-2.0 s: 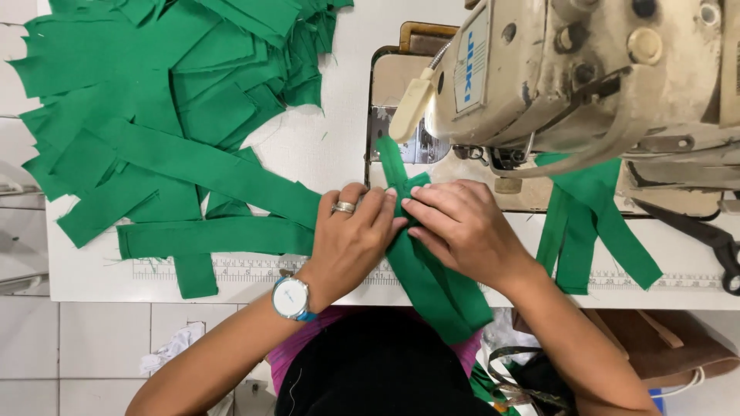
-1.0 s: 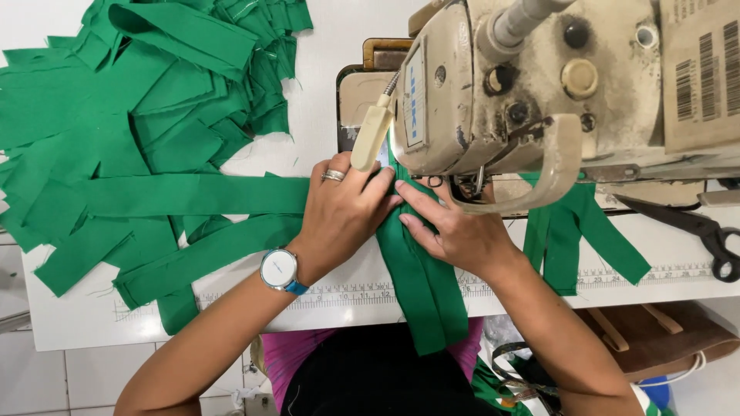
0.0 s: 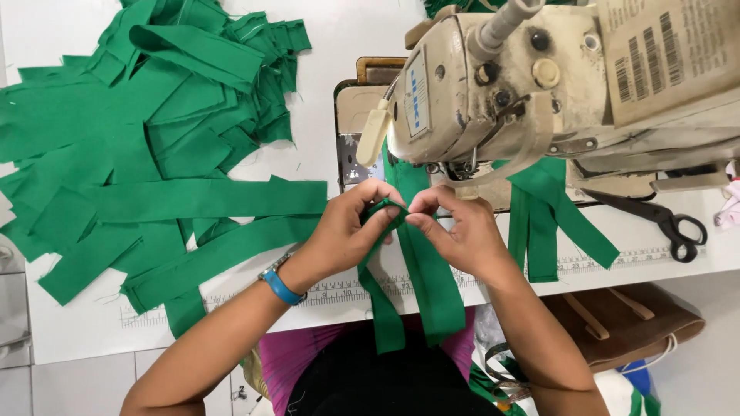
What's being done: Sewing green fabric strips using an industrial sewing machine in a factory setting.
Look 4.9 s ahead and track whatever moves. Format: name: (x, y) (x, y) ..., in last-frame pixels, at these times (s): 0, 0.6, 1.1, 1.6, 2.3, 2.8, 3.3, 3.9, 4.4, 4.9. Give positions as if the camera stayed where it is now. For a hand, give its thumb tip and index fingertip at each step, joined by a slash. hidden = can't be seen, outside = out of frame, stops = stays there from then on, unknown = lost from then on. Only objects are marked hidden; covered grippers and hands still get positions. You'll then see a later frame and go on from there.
green fabric strip: (372, 280) (361, 282) (363, 290) (364, 289) (405, 285) (390, 273) (413, 263) (404, 254) (397, 249) (404, 257)
left hand: (398, 210)/(404, 206) (399, 206)/(397, 197) (407, 222)/(408, 204) (397, 207)/(398, 204) (410, 248)/(416, 236) (401, 214)/(403, 208) (398, 213)/(397, 206) (386, 185)/(388, 166) (386, 165)/(383, 162) (381, 182)/(383, 165)
right hand: (411, 215)/(412, 211) (460, 202)/(445, 216) (412, 220)/(413, 214) (401, 227)/(413, 208) (415, 241)/(401, 242) (410, 234)/(418, 210) (417, 220)/(413, 216) (402, 212)/(400, 202) (395, 206)/(393, 195) (411, 207)/(414, 202)

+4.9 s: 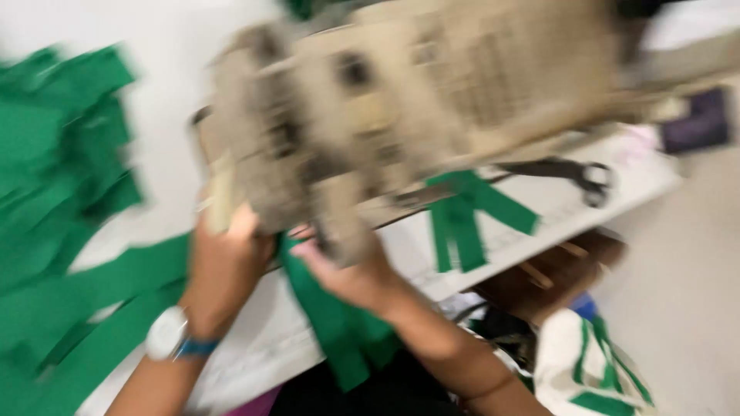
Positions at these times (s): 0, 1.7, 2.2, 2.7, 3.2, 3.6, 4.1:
green fabric strip: (314, 303) (306, 302) (288, 299) (285, 299) (288, 295) (288, 294) (291, 301)
green zipper with fabric panel: (347, 295) (338, 286) (330, 281) (354, 280) (358, 278) stops
left hand: (269, 224)/(262, 208) (287, 214)/(278, 214) (271, 213)/(260, 205) (268, 211)/(258, 205) (269, 210)/(260, 204) (269, 207)/(258, 203) (274, 211)/(258, 206)
right hand: (304, 248)/(307, 242) (309, 238)/(312, 208) (323, 232)/(310, 209) (361, 211)/(328, 216) (368, 211)/(341, 210) (355, 217)/(325, 214) (339, 238)/(327, 211)

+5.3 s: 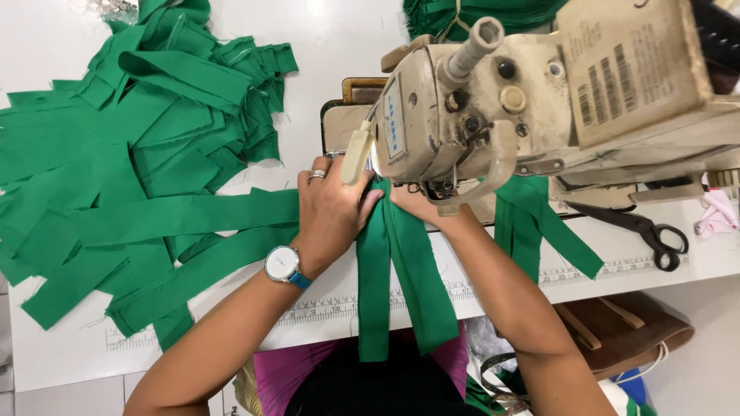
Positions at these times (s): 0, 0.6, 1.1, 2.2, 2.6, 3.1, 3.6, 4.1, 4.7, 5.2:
green fabric strip: (372, 266) (372, 267) (371, 262) (374, 269) (379, 264) (383, 275) (390, 283) (383, 261) (383, 254) (377, 234)
green zipper with fabric panel: (415, 261) (410, 261) (410, 261) (410, 261) (412, 261) (413, 261) (415, 264) (407, 251) (407, 246) (404, 225)
left hand: (379, 189)/(369, 176) (378, 191)/(366, 178) (380, 189)/(365, 176) (368, 183)/(340, 176) (394, 299)/(381, 288) (388, 306)/(387, 305) (392, 242)/(400, 234) (392, 244)/(391, 243) (391, 252)/(391, 246) (386, 231)/(387, 224)
right hand: (365, 190)/(382, 156) (544, 225)/(546, 210) (641, 205)/(622, 194) (585, 256)/(602, 228) (411, 308)/(407, 299) (400, 294)/(396, 293) (411, 292)/(401, 293) (395, 303)/(399, 290) (393, 301)/(393, 291) (389, 285)/(392, 270)

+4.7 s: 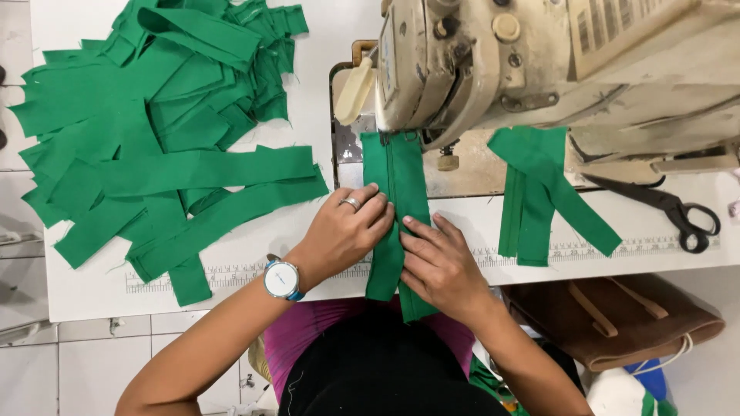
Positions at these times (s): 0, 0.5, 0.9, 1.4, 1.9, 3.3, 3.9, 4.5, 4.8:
green fabric strip: (384, 216) (380, 196) (378, 181) (378, 176) (375, 162) (383, 149) (378, 140) (373, 118) (375, 112)
green zipper with fabric panel: (412, 214) (410, 193) (411, 175) (411, 175) (408, 166) (410, 159) (411, 151) (408, 144) (409, 143)
left hand: (392, 214)/(393, 209) (388, 193)/(389, 186) (382, 165)/(387, 162) (398, 180)/(396, 176) (400, 206)/(401, 198) (408, 205)/(403, 199) (401, 202)/(392, 203) (395, 188)/(387, 187) (397, 183)/(389, 180)
right hand: (393, 265)/(394, 255) (391, 249)/(394, 235) (393, 226)/(398, 214) (388, 248)/(395, 236) (388, 260)/(399, 255) (396, 252)/(398, 236) (397, 244)/(400, 237) (394, 226)/(399, 220) (396, 223)/(396, 214)

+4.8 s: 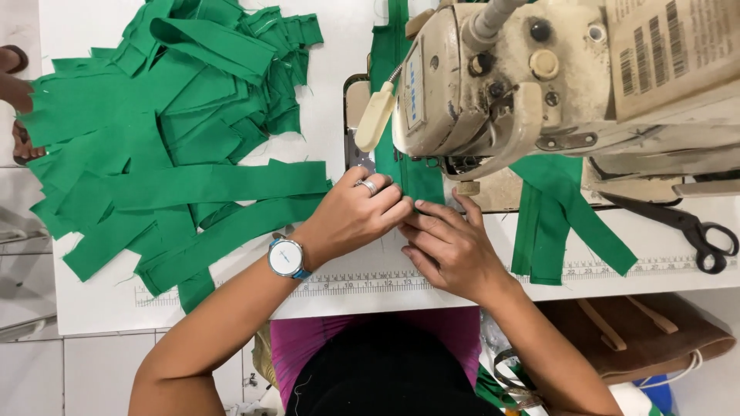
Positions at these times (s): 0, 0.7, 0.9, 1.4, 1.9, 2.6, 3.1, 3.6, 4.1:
green fabric strip: (386, 132) (388, 122) (388, 122) (386, 120) (386, 119) (387, 121) (387, 122) (387, 122) (387, 114)
green zipper with fabric panel: (420, 159) (410, 137) (409, 137) (406, 139) (408, 140) (414, 165) stops
left hand: (407, 205)/(399, 201) (405, 201)/(402, 195) (406, 201)/(402, 194) (403, 196)/(389, 190) (401, 188)/(397, 181) (397, 203)/(392, 199) (382, 218)/(385, 205) (382, 220)/(385, 204) (384, 218)/(386, 197)
right hand: (405, 245)/(406, 235) (405, 191)/(398, 185) (405, 188)/(394, 186) (403, 191)/(395, 179) (402, 196)/(397, 191) (403, 207)/(405, 210) (402, 213)/(406, 215) (399, 228)/(398, 218) (400, 225)/(401, 211)

